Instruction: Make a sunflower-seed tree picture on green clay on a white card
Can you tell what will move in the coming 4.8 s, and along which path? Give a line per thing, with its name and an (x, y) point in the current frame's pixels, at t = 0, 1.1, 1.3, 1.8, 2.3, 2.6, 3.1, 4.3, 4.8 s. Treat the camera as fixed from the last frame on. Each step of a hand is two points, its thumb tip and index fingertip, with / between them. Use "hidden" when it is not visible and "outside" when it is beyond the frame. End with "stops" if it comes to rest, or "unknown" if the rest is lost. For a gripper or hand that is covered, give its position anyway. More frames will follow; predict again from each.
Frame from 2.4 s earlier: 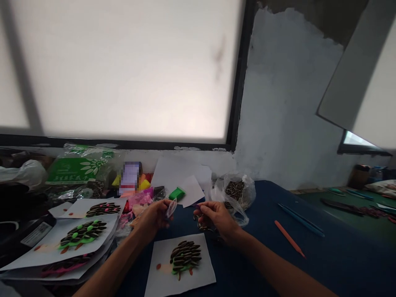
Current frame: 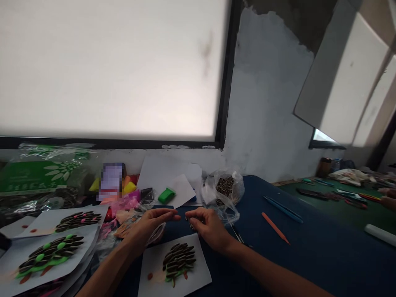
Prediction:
left hand: (178, 211)/(176, 213) (175, 207)/(171, 218) (176, 212)/(174, 218) (176, 213)/(169, 219) (177, 217)/(173, 217) (178, 214)/(171, 220) (178, 215)/(171, 221) (178, 215)/(172, 221) (177, 220)/(176, 218)
right hand: (188, 219)/(182, 218) (185, 221)/(183, 225) (183, 222)/(180, 226) (183, 225)/(184, 232) (185, 232)/(182, 232) (189, 237)/(187, 243) (188, 241)/(188, 246) stops

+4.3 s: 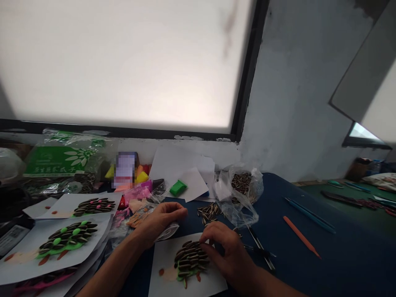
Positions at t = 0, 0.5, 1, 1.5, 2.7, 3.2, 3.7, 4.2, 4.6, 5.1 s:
left hand: (192, 212)/(185, 217) (191, 217)/(189, 214) (192, 214)/(185, 217) (190, 220)/(188, 217) (193, 217)/(185, 217) (193, 218)/(185, 218) (192, 218)/(186, 217) (192, 218)/(186, 217) (192, 219)/(187, 217) (197, 212)/(190, 219)
right hand: (204, 242)/(201, 248) (204, 243)/(199, 248) (203, 246)/(200, 249) (203, 244)/(197, 247) (202, 245)/(199, 250) (202, 246)/(199, 250) (203, 242)/(196, 246) (202, 245)/(198, 251) (203, 244)/(196, 247) (205, 231)/(205, 234)

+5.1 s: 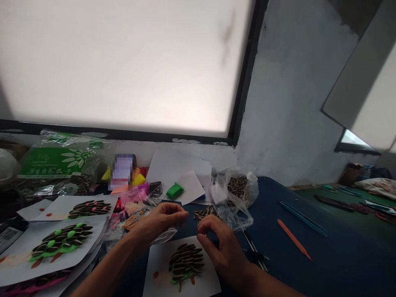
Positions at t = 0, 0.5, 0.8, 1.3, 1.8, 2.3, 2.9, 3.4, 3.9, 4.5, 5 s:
small clear plastic bag of purple clay: (165, 236) (172, 245) (162, 235) (165, 231) (165, 234) (165, 234) (160, 235) (161, 239) (149, 259) (151, 267) (152, 267)
left hand: (193, 214)/(186, 221) (204, 220)/(194, 236) (190, 211)/(188, 217) (185, 208)/(182, 213) (189, 211)/(183, 215) (187, 211)/(183, 217) (186, 207)/(182, 218) (187, 211)/(184, 221) (181, 251)/(188, 233) (183, 259)/(190, 233) (183, 258)/(190, 232)
right hand: (200, 233)/(200, 236) (197, 228)/(199, 228) (197, 229)/(194, 234) (191, 252)/(188, 257) (192, 250)/(189, 257) (196, 246)/(194, 254) (198, 238)/(198, 248) (192, 250)/(192, 257) (197, 245)/(195, 251) stops

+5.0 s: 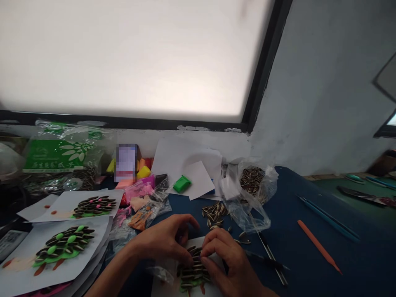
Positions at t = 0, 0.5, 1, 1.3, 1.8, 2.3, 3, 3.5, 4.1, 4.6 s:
small clear plastic bag of purple clay: (159, 271) (162, 273) (156, 251) (159, 248) (160, 248) (160, 248) (161, 248) (160, 247) (167, 252) (164, 248)
left hand: (192, 265)/(199, 233) (193, 266)/(199, 234) (194, 230)/(195, 222) (196, 227)/(195, 221) (194, 227)/(195, 222) (194, 227)/(194, 222) (194, 226)/(194, 222) (194, 224)/(194, 221) (206, 222)/(192, 237) (201, 216)/(188, 226)
right hand: (207, 256)/(204, 262) (206, 256)/(203, 263) (204, 255)/(200, 263) (206, 253)/(198, 258) (205, 261)/(201, 267) (204, 260)/(200, 268) (205, 263)/(198, 267) (203, 258)/(195, 262) (201, 220)/(197, 225) (207, 217)/(201, 218)

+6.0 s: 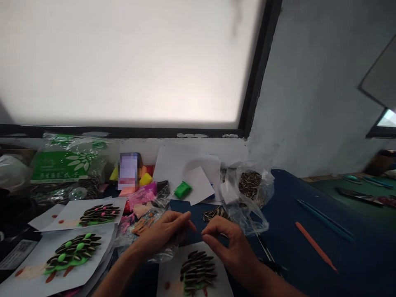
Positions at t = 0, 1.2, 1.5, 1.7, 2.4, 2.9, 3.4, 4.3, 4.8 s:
small clear plastic bag of purple clay: (164, 252) (166, 252) (166, 250) (169, 240) (198, 218) (199, 217) (201, 218) stops
left hand: (197, 212)/(195, 237) (196, 217)/(194, 231) (195, 214)/(193, 230) (193, 205)/(192, 221) (191, 207)/(191, 207) (195, 215)/(195, 204) (191, 208)/(193, 209) (197, 216)/(193, 212) (198, 213)/(194, 214)
right hand: (203, 235)/(203, 243) (203, 261)/(202, 271) (211, 269)/(206, 277) (203, 242)/(202, 253) (204, 216)/(208, 226) (205, 216)/(214, 220) (207, 215)/(199, 222) (205, 215)/(206, 227) (203, 213)/(203, 227)

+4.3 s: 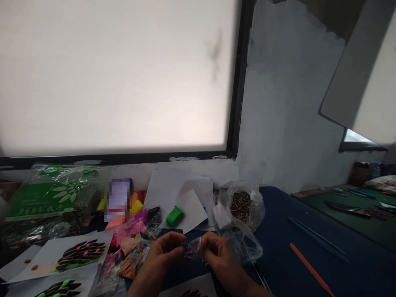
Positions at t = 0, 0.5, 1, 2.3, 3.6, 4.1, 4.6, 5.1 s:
small piece of purple clay: hidden hidden hidden hidden (187, 242) (186, 239) (188, 241) (179, 243)
left hand: (187, 246)/(184, 242) (188, 243)/(185, 244) (190, 245)/(189, 235) (181, 234)/(180, 241) (189, 241)/(184, 241) (190, 237)/(190, 245) (190, 239)/(187, 246) (192, 239)/(184, 247)
right hand: (196, 244)/(197, 258) (194, 242)/(194, 259) (194, 241)/(190, 248) (188, 245)/(191, 253) (191, 246)/(188, 255) (190, 242)/(184, 248) (190, 242)/(187, 254) (193, 243)/(189, 248)

